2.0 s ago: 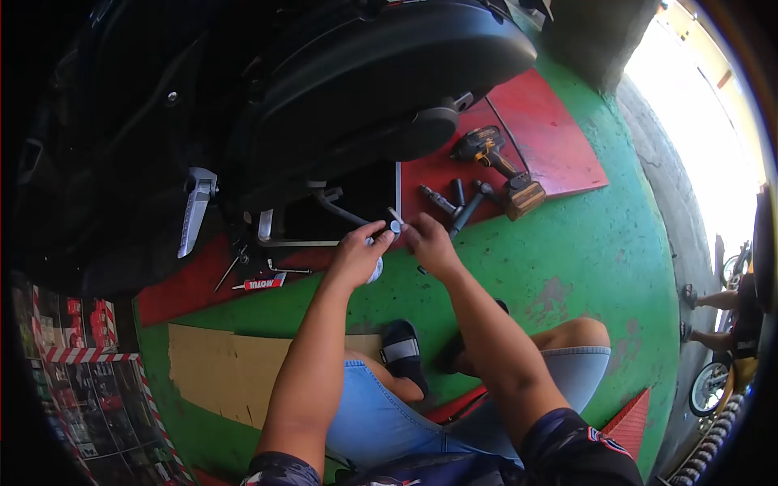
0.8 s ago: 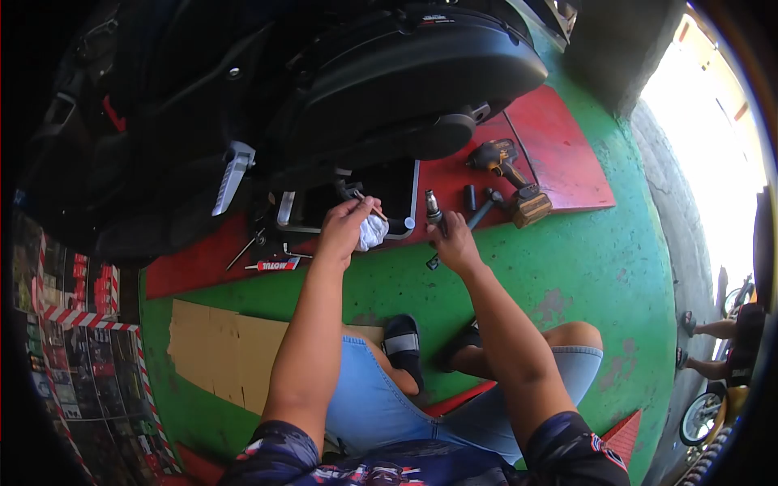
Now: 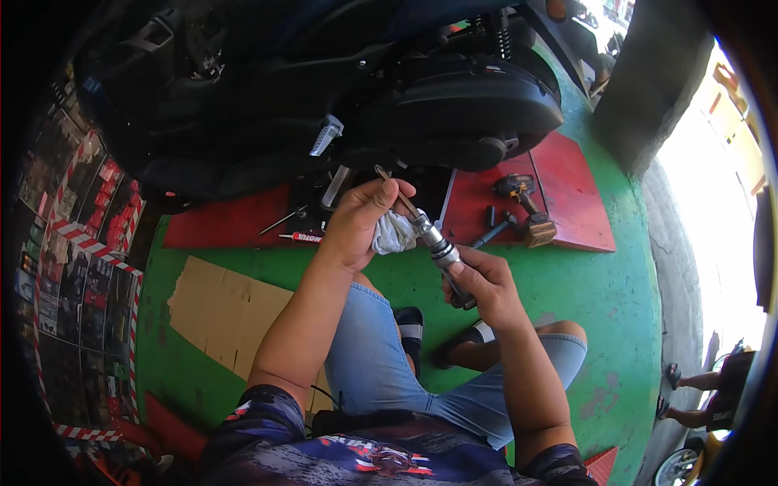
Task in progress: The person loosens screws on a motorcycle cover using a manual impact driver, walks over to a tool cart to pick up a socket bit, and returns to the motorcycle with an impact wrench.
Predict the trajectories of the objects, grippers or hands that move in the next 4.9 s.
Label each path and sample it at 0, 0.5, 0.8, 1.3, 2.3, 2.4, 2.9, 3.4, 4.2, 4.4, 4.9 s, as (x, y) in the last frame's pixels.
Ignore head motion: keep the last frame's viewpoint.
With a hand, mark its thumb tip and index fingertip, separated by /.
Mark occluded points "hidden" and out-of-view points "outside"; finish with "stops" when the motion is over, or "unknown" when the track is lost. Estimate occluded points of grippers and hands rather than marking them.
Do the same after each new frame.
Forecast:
silver manual impact driver: (445, 258) (449, 271) (470, 251) (463, 211) (449, 195) (452, 201) (448, 196) (450, 199) (446, 198) (451, 202) (445, 198)
long screwdriver bit: (397, 191) (422, 203) (460, 205) (453, 175) (447, 171) (447, 170) (444, 166) stops
crumpled white rag: (394, 232) (413, 251) (392, 244) (314, 328) stops
left hand: (389, 181)/(409, 192) (425, 205)/(441, 217) (400, 227)/(400, 214) (335, 243)/(332, 236) (449, 168)/(458, 170) (448, 166)/(457, 169) (463, 185)/(458, 187) (462, 181)/(459, 191) (458, 184)/(458, 195) (453, 184)/(459, 191) (460, 190)/(458, 195)
right hand: (454, 265)/(438, 261) (458, 276)/(436, 271) (468, 272)/(463, 261) (463, 215)/(456, 213) (448, 201)/(448, 204) (460, 202)/(450, 201) (452, 199)/(444, 205) (445, 201)/(455, 200) (440, 212)/(460, 198) (485, 216)/(459, 213) (449, 208)/(454, 208)

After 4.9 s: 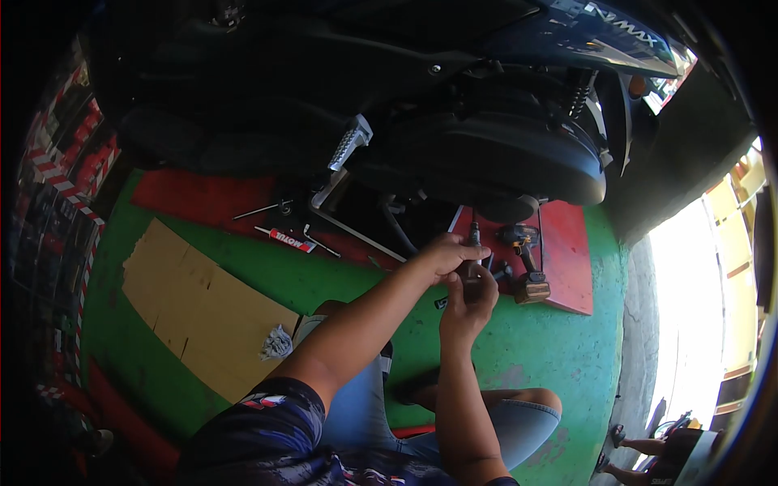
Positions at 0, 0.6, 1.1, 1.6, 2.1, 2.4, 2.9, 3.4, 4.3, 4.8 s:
left hand: (487, 250)/(480, 251) (484, 249)/(476, 249) (483, 246)/(475, 248) (488, 247)/(483, 249) (483, 236)/(485, 242) (485, 251)/(478, 250) (489, 247)/(483, 247) (489, 247)/(481, 246) (485, 240)/(485, 232) (485, 238)/(486, 233)
right hand: (479, 276)/(478, 271) (463, 275)/(474, 276) (460, 272)/(478, 272) (488, 275)/(477, 267) (487, 275)/(462, 268) (478, 280)/(480, 278) (465, 278)/(481, 273) (479, 274)/(477, 274) (488, 279)/(471, 269) (496, 280)/(470, 272)

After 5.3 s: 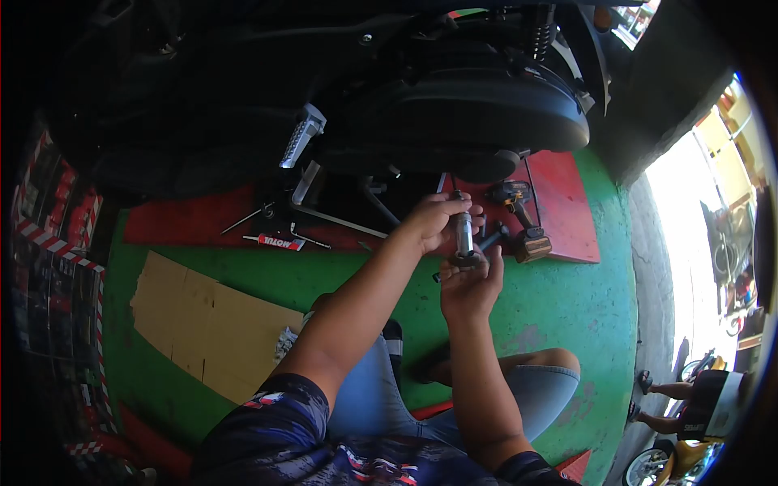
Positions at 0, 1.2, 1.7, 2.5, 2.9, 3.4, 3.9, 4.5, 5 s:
silver manual impact driver: (464, 232) (466, 233) (456, 233) (465, 254) (502, 269) (516, 281) (526, 282) (462, 285) (399, 251)
long screwdriver bit: (456, 183) (454, 185) (453, 185) (469, 197) (503, 206) (530, 219) (551, 227) (458, 231) (386, 199)
left hand: (466, 198)/(467, 200) (458, 186)/(464, 191) (462, 188)/(464, 193) (450, 165)/(450, 170) (448, 164)/(450, 169) (448, 162)/(451, 168) (418, 189)/(416, 200) (345, 249)/(335, 246) (385, 194)/(392, 197)
right hand: (488, 246)/(466, 241) (487, 241)/(466, 229) (474, 233)/(460, 226) (460, 260)/(466, 245) (500, 280)/(505, 257) (512, 285)/(516, 267) (527, 285)/(527, 266) (459, 295)/(464, 271) (395, 250)/(395, 237)

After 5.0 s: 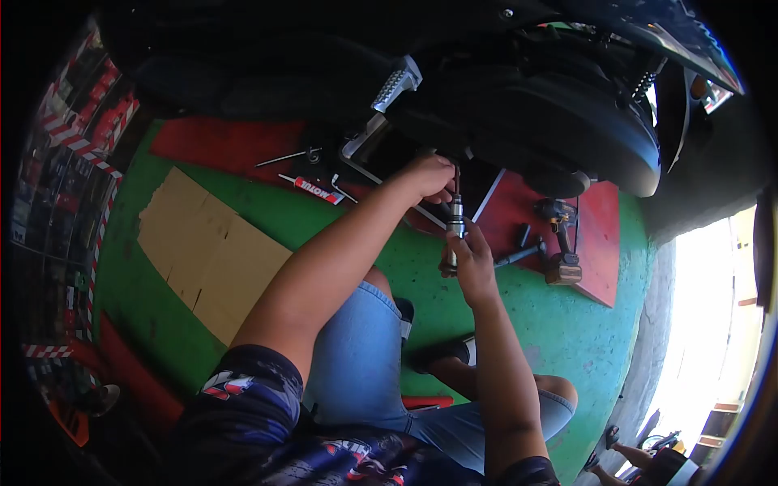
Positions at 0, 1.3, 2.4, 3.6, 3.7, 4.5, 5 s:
silver manual impact driver: (455, 237) (447, 201) stops
long screwdriver bit: (457, 180) (460, 160) stops
left hand: (454, 174)/(459, 179) (454, 153)/(458, 161) (455, 153)/(459, 160) (465, 174)/(461, 186) (467, 173)/(462, 185) (476, 182)/(465, 186) (468, 177)/(466, 180)
right hand: (453, 234)/(453, 222) (452, 193)/(447, 186) (458, 194)/(451, 186) (467, 191)/(449, 194) (466, 193)/(448, 196) (447, 194)/(442, 205) (469, 204)/(453, 204)

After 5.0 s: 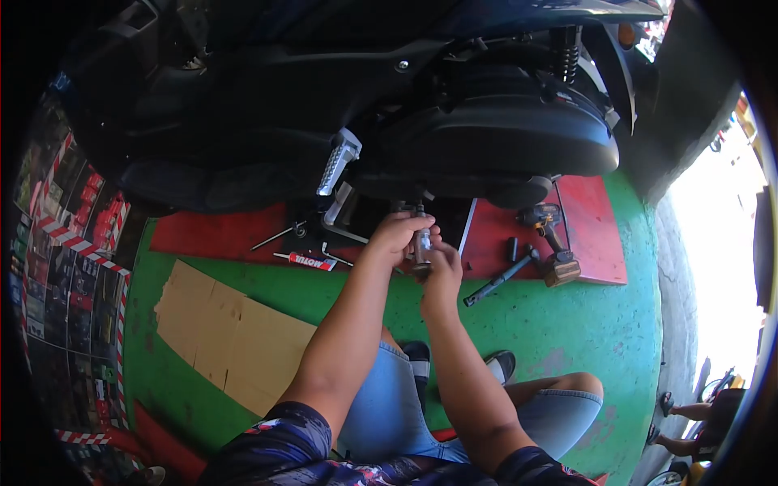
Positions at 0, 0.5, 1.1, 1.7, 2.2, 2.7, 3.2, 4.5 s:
right hand: (436, 245)/(424, 247) (408, 257)/(423, 262) (406, 264)/(425, 259) (411, 260)/(425, 261) (427, 258)/(415, 259) (437, 260)/(409, 256) (442, 264)/(411, 262) (426, 259)/(414, 258)

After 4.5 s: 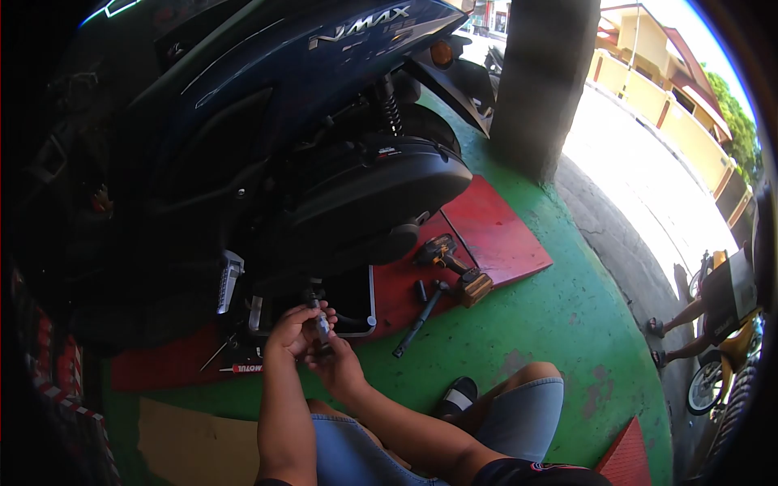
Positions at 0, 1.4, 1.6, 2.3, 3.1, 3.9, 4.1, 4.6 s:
right hand: (328, 335)/(321, 336) (316, 343)/(331, 341) (337, 340)/(321, 344) (335, 332)/(316, 340) (328, 330)/(325, 335) (323, 338)/(331, 334) (338, 333)/(315, 338) (346, 333)/(326, 337)

